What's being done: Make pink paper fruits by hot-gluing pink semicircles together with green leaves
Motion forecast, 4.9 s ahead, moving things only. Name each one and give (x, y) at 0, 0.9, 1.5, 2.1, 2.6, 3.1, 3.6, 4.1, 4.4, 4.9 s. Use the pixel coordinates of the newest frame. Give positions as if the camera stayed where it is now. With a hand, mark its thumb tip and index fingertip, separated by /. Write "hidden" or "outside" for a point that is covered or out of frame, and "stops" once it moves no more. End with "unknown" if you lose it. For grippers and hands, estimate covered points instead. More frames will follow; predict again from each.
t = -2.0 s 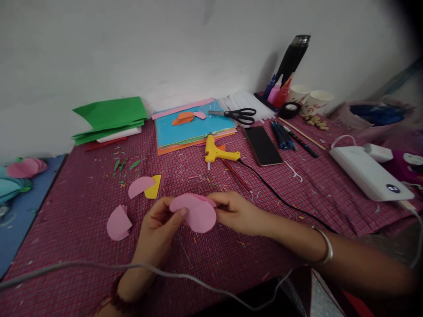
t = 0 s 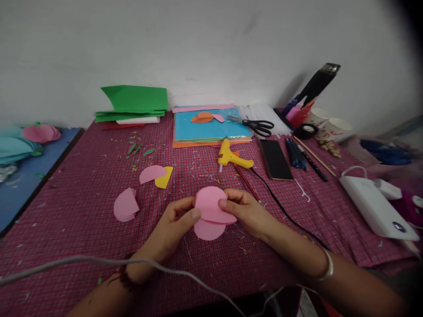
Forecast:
pink layered paper fruit: (212, 212) (216, 206) (215, 210) (220, 209) (213, 220) (216, 214) (214, 216) (205, 209) (210, 213) (205, 198)
left hand: (200, 210)/(210, 206) (205, 216)/(211, 216) (200, 215)/(207, 218) (208, 228)/(212, 203) (200, 206)/(195, 211) (204, 219)/(212, 208) (207, 215)/(211, 214) (206, 205)/(202, 199) (207, 213)/(208, 209) (196, 206)/(201, 204)
right hand: (218, 203)/(221, 208) (222, 199)/(230, 207) (220, 202)/(225, 209) (221, 196)/(224, 205) (217, 212)/(218, 217) (222, 205)/(224, 214) (219, 202)/(220, 216) (216, 211)/(225, 207) (214, 210)/(228, 217) (223, 211)/(220, 198)

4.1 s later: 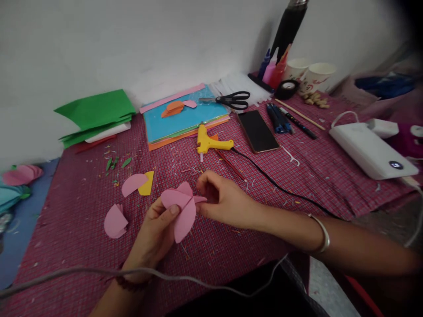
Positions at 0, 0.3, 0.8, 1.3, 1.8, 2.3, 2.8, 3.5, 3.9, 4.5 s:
pink layered paper fruit: (183, 208) (193, 210) (180, 197) (185, 202) (192, 205) (196, 222) stops
left hand: (182, 204)/(180, 198) (190, 210)/(192, 205) (176, 207)/(179, 204) (178, 205)/(178, 202) (179, 212)/(189, 208) (188, 220)/(190, 203) (180, 220)/(187, 225) (179, 229)/(185, 214) (181, 229)/(188, 231) (177, 232)/(189, 229)
right hand: (195, 206)/(205, 200) (195, 205)/(211, 208) (199, 206)/(195, 193) (203, 196)/(197, 202) (209, 198)/(196, 206) (218, 215)/(188, 221) (209, 210)/(201, 217) (208, 211)/(201, 216) (215, 203)/(204, 206) (217, 150)/(212, 135)

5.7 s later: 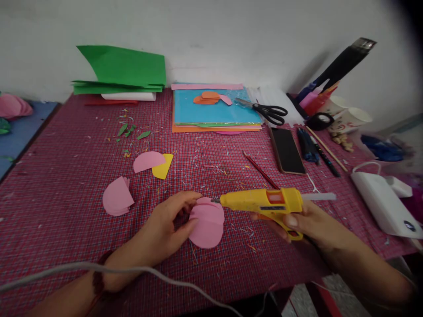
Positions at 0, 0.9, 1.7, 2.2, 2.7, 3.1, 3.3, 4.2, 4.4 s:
yellow hot glue gun: (270, 204) (253, 210) (267, 215) (261, 214) (249, 218) (289, 210) (289, 204) (254, 201) (246, 186)
left hand: (193, 219)/(202, 204) (195, 221)/(206, 221) (195, 220)/(201, 225) (195, 221)/(201, 224) (196, 220)/(204, 225) (193, 217)/(199, 218) (197, 215)/(204, 200) (197, 237)/(203, 240) (194, 233)/(199, 239)
right hand: (286, 222)/(263, 220) (267, 227)/(246, 219) (277, 235)/(255, 221) (271, 239)/(260, 228) (256, 244)/(256, 231) (299, 230)/(278, 226) (299, 222)/(280, 223) (258, 212)/(253, 198) (254, 195)/(249, 184)

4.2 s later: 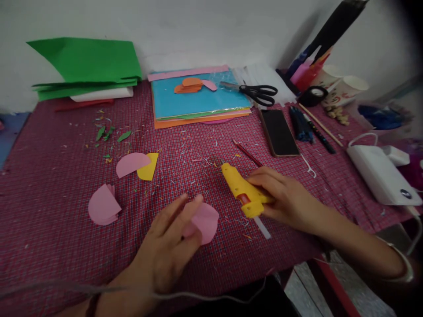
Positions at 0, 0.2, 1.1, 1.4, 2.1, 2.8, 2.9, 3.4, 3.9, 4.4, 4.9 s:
pink layered paper fruit: (202, 223) (200, 224) (202, 231) (198, 230) (200, 226) (202, 218) (202, 220) (218, 205) (235, 209) (227, 196) (208, 226)
yellow hot glue gun: (245, 191) (237, 176) (231, 160) stops
left hand: (188, 236)/(196, 237) (187, 231)/(193, 236) (187, 237)/(197, 237) (182, 229)/(186, 226) (188, 228)/(196, 227) (191, 216)/(187, 224) (192, 219)/(184, 226) (173, 208)/(186, 222) (191, 234)/(193, 240) (185, 220)/(186, 233) (193, 216)/(199, 211)
right hand: (250, 202)/(244, 188) (246, 184)/(240, 173) (212, 230)/(212, 228) (214, 232)/(213, 232) (213, 214)/(214, 219) (207, 217)/(219, 222) (206, 216)/(224, 223) (219, 190)/(223, 200) (219, 199)/(223, 208) (219, 203)/(225, 220) (219, 209)/(227, 213)

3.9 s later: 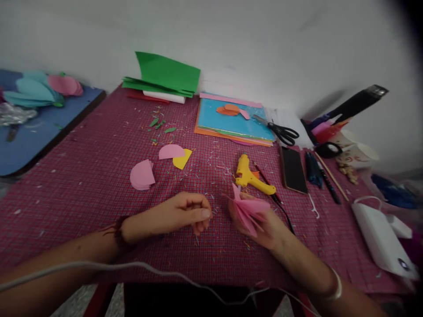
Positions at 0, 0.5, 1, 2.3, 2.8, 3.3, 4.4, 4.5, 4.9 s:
pink layered paper fruit: (249, 211) (246, 198) (226, 215) (214, 212) (219, 231) (219, 232) (210, 195) (213, 197) (214, 207)
left hand: (214, 215)/(210, 222) (214, 202)/(210, 213) (222, 199)/(222, 202) (192, 230)/(209, 230) (208, 229)/(202, 243) (205, 237)/(218, 213) (206, 188)/(220, 188) (212, 195)/(222, 188) (231, 227)/(221, 192)
right hand: (237, 199)/(237, 209) (239, 200)/(238, 217) (238, 205)/(241, 213) unknown

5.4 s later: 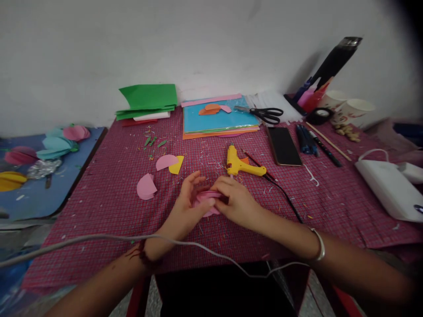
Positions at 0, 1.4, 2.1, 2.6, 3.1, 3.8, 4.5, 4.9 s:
pink layered paper fruit: (208, 202) (215, 208) (215, 208) (212, 207) (211, 205) (215, 207) stops
left hand: (210, 199)/(201, 175) (192, 194)/(197, 194) (200, 201)/(206, 193) (199, 204)/(207, 196) (209, 214)/(214, 220) (222, 236)/(225, 216) (153, 146)/(155, 150) (161, 140)/(160, 145)

